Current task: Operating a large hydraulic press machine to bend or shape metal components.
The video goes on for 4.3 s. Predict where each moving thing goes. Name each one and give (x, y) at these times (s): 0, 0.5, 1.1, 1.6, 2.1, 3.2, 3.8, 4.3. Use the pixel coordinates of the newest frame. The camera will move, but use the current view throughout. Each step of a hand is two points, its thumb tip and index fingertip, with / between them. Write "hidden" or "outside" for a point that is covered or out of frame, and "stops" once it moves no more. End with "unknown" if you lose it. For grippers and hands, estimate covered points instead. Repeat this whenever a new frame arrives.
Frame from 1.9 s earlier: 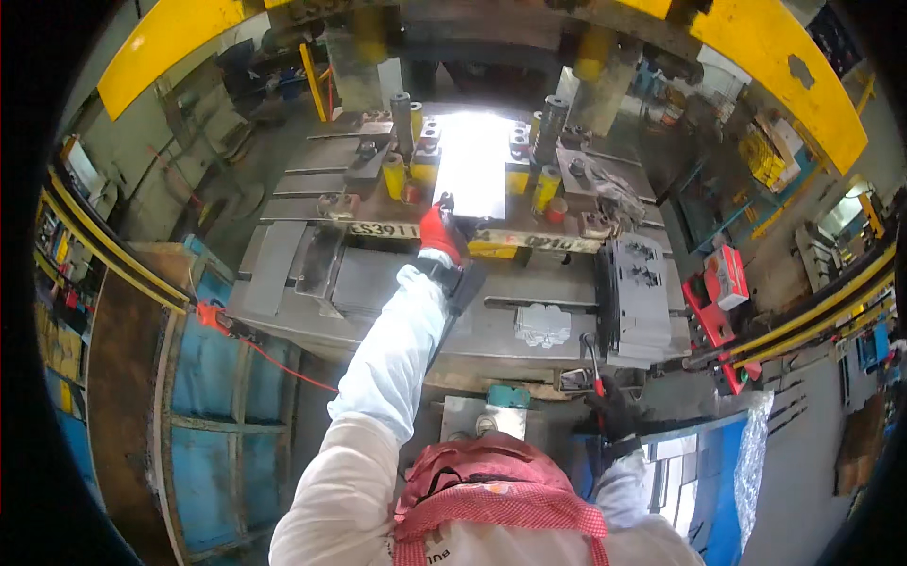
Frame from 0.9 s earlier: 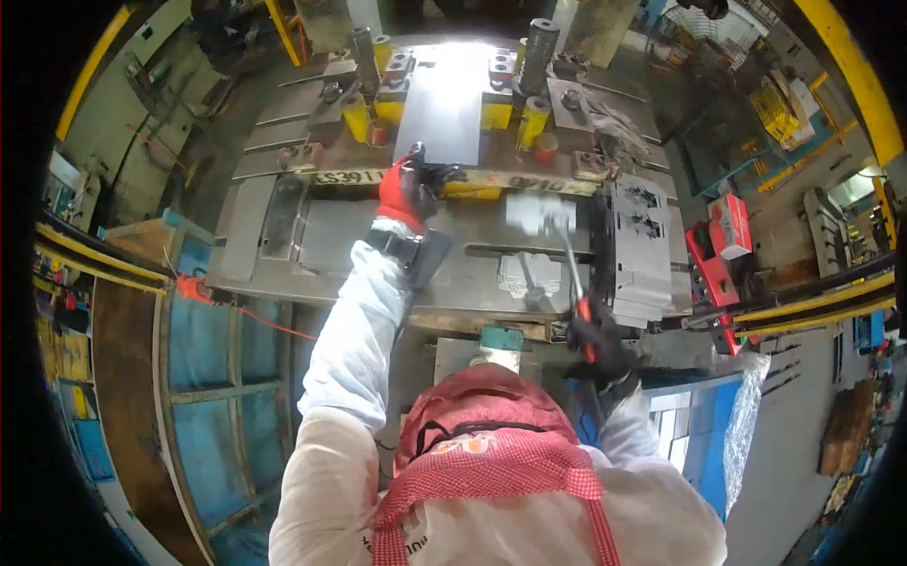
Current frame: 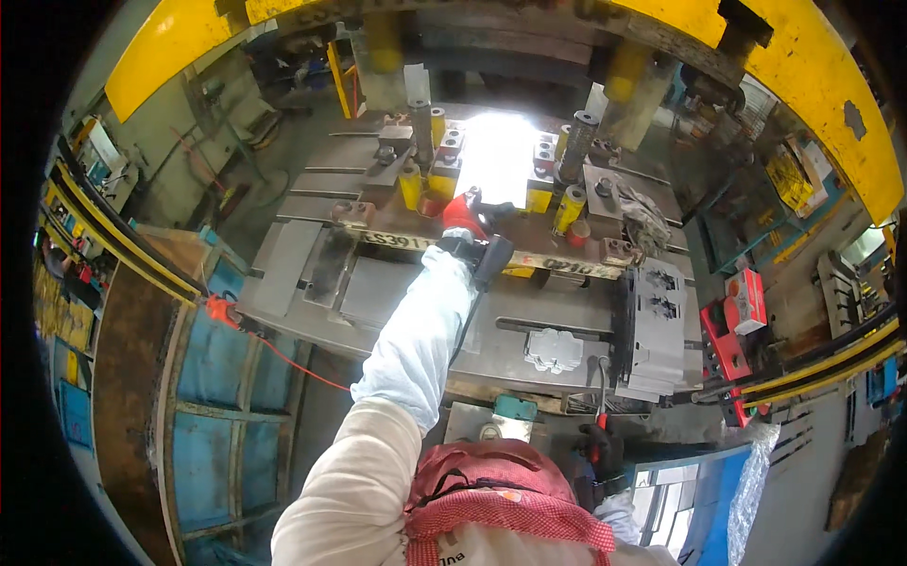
red-handled magnetic pickup tool: (602, 408) (603, 405) (600, 411) (601, 408) (599, 410) (579, 274) (590, 261) (592, 384)
small stamped metal plate: hidden hidden hidden hidden hidden hidden (539, 179) (567, 353)
left hand: (474, 184)/(489, 184) (404, 257)/(395, 238) (348, 355)/(340, 329) (346, 356)/(340, 330) (344, 354)/(339, 327) (347, 355)/(339, 331) (429, 293)/(410, 263) (495, 207)/(488, 206)
right hand: (594, 427)/(590, 425) (596, 424)/(591, 421) (597, 421)/(594, 417) (594, 419)/(589, 416) (592, 420)/(591, 417) (576, 303)/(577, 278) (590, 296)/(586, 265) (587, 413)/(592, 391)

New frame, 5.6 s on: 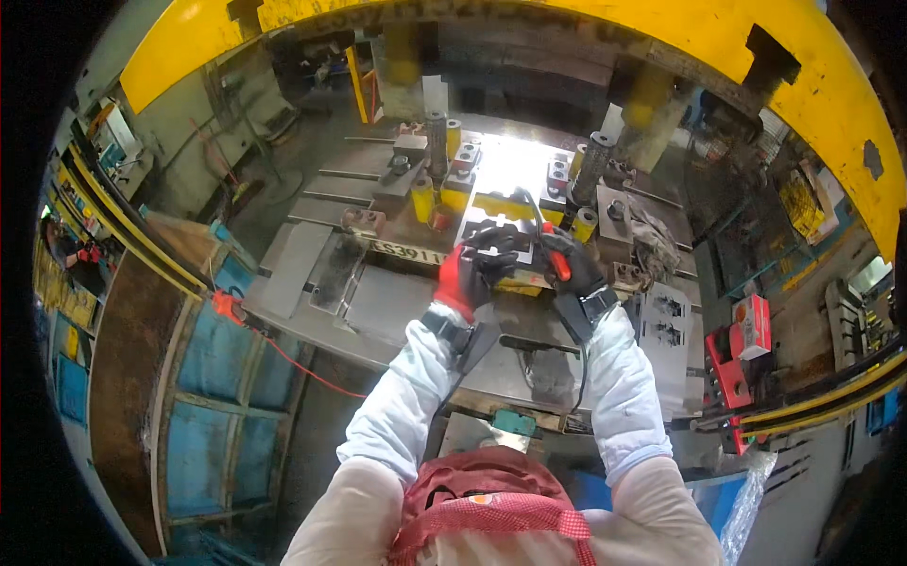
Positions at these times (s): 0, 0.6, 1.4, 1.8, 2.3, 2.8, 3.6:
red-handled magnetic pickup tool: (546, 235) (606, 424) (599, 437) (599, 438) (599, 439) (600, 437) (580, 235)
rectangular metal sheet: (505, 202) (503, 200) (503, 196) (505, 194) (504, 199) (503, 204) (486, 204)
left hand: (470, 235)/(497, 234) (473, 232)/(495, 230) (479, 228)/(498, 229) (478, 228)/(498, 227) (490, 239)/(504, 233) (476, 227)/(496, 228) (450, 265)/(461, 256)
right hand: (546, 257)/(537, 229) (596, 442)/(606, 421) (598, 445)/(592, 444) (598, 446)/(592, 445) (597, 447)/(593, 440) (599, 445)/(598, 436) (580, 264)/(574, 246)

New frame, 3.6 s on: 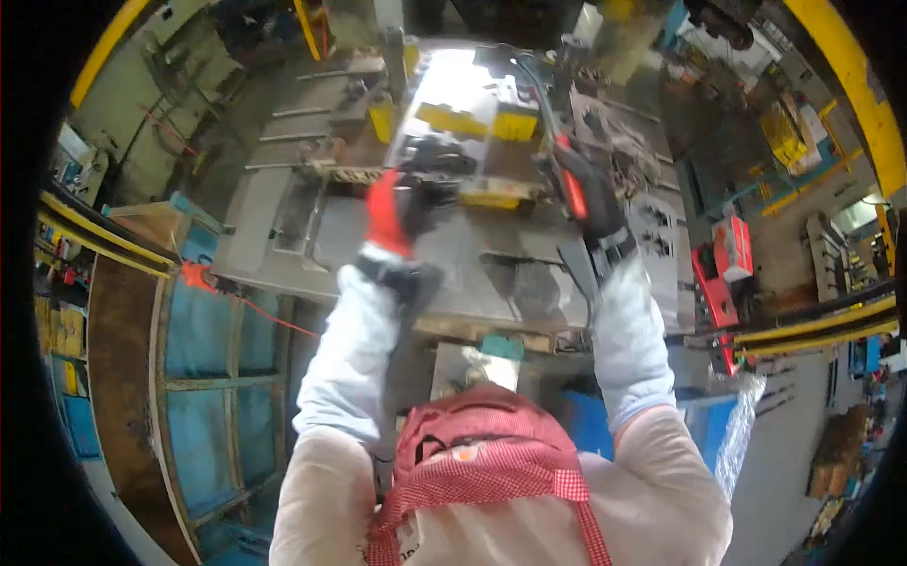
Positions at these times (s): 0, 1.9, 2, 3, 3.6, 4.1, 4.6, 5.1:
red-handled magnetic pickup tool: (557, 139) (551, 250) (550, 241) (537, 216) (546, 230) (604, 347) (598, 354) (597, 354)
rectangular metal sheet: (411, 248) (478, 118) (478, 114) (471, 106) stops
small stamped metal plate: (499, 61) (538, 292) stops
left hand: (417, 181)/(429, 171) (440, 162)/(443, 160) (442, 160)/(445, 157) (440, 138)/(458, 146) stops
right hand: (560, 169)/(551, 151) (562, 272)/(549, 264) (563, 263)/(549, 257) (544, 240)/(534, 228) (551, 249)/(540, 239) (606, 354)/(604, 344) (596, 360)/(590, 358) (597, 359)/(590, 358)

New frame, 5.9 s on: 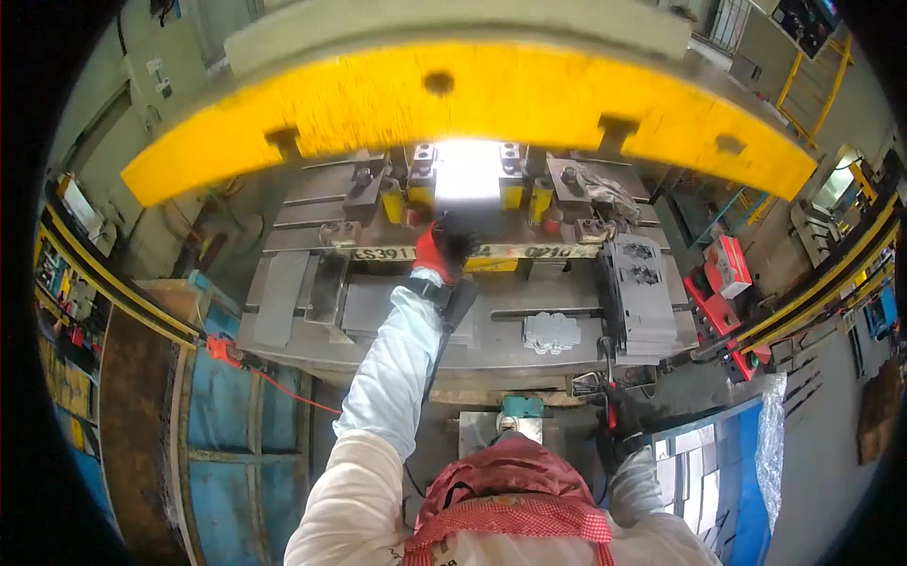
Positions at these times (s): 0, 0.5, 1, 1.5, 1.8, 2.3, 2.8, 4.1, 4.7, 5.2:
red-handled magnetic pickup tool: (611, 385) (618, 330) (504, 179) (583, 367) (585, 365) (612, 372) (608, 377) (607, 377) (607, 378) (623, 350)
rectangular metal sheet: (468, 187) (465, 185) (465, 189) (466, 188) (467, 172) stops
left hand: (452, 225)/(458, 221) (445, 215)/(456, 212) (440, 220)/(450, 222) (435, 224)/(447, 218) (445, 200)/(458, 201) (443, 193)/(459, 197) (335, 369)/(304, 358) (345, 374)/(336, 351) stops
right hand: (608, 390)/(605, 388) (608, 358)/(618, 328) (505, 190)/(495, 184) (584, 396)/(583, 373) (587, 393)/(586, 374) (606, 393)/(603, 391) (608, 387)/(602, 391) (607, 385)/(603, 391) (607, 382)/(603, 393) (615, 371)/(620, 352)

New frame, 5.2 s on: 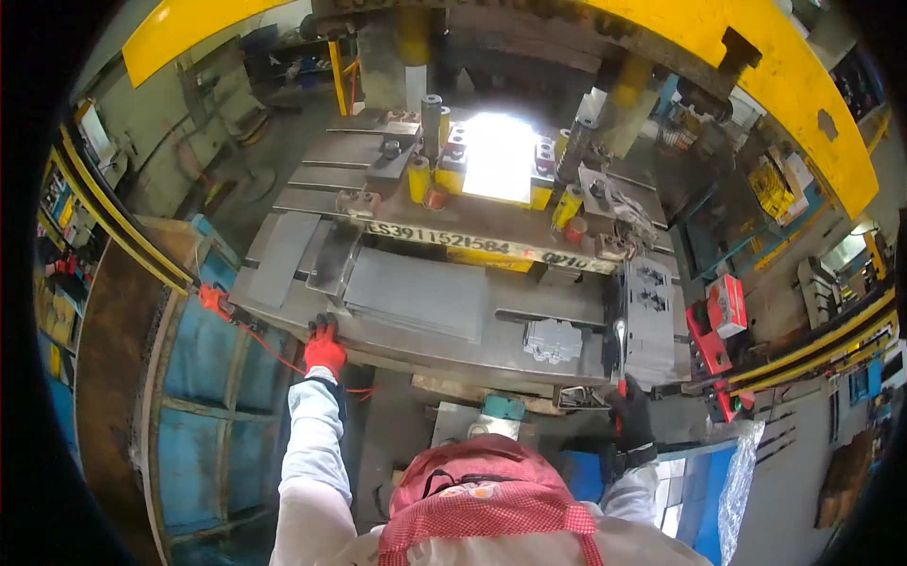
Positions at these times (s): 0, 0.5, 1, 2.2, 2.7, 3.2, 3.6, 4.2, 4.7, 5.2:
red-handled magnetic pickup tool: (621, 371) (539, 184) (590, 370) (542, 317) (539, 205) (563, 228) (600, 396) stops
rectangular metal sheet: (499, 157) (499, 157) (501, 159) (495, 274) (495, 181) stops
small stamped metal plate: hidden hidden (562, 321) hidden (555, 339) stops
left hand: (338, 347)/(331, 322) (348, 340)/(320, 318) (488, 215)/(492, 202) (439, 185)/(458, 186) (466, 220)/(489, 219) (477, 221)/(493, 219) (476, 218)/(493, 218) (490, 218)/(505, 217) (474, 213)/(497, 215) (495, 226)/(501, 221)
right hand: (609, 391)/(617, 372) (533, 174)/(525, 175) (589, 389)/(585, 379) (555, 352)/(542, 311) (546, 211)/(534, 208) (560, 247)/(560, 225) (596, 403)/(594, 401) (595, 404)/(590, 408) stops

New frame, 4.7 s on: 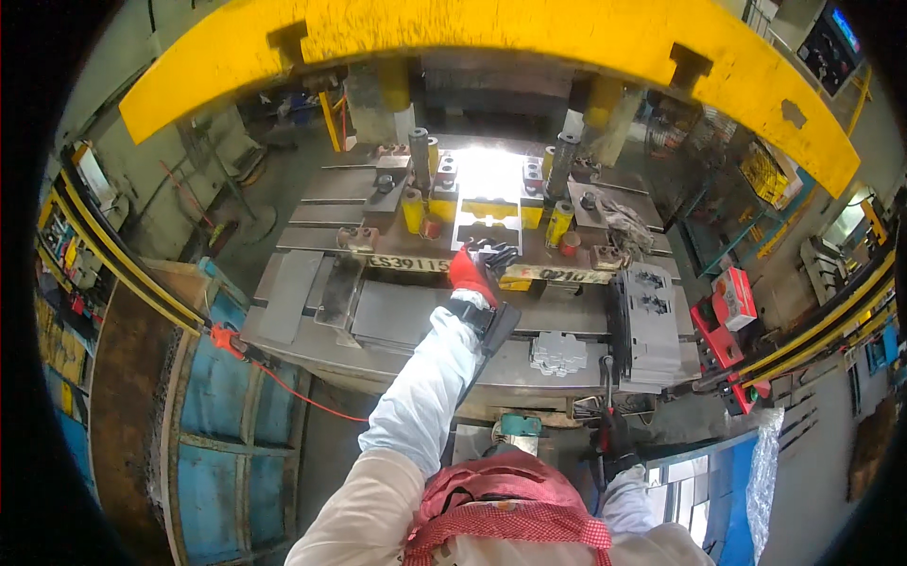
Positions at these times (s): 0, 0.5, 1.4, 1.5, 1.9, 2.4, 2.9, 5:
red-handled magnetic pickup tool: (607, 403) (607, 405) (597, 311) (589, 294) (539, 198) (600, 391) (597, 388) (543, 290)
rectangular metal sheet: (489, 198) (488, 200) (487, 203) (488, 202) (484, 203) (209, 403) hidden hidden
rectangular metal sheet: (404, 316) (404, 316) (404, 316) (404, 316) (404, 316) (404, 316) (404, 316) (488, 199)
small stamped metal plate: hidden hidden hidden hidden (507, 152) (567, 347) (556, 351) hidden
left hand: (470, 239)/(492, 238) (490, 249)/(497, 244) (467, 237)/(490, 239) (466, 238)/(488, 240) (454, 244)/(468, 239) (202, 449)/(207, 431) (275, 408)/(266, 395) (448, 221)/(464, 219)
right hand: (606, 410)/(600, 416) (604, 409)/(600, 414) (597, 347)/(601, 317) (590, 325)/(588, 298) (540, 226)/(533, 204) (605, 415)/(599, 396) (598, 416)/(598, 391) (557, 310)/(542, 304)

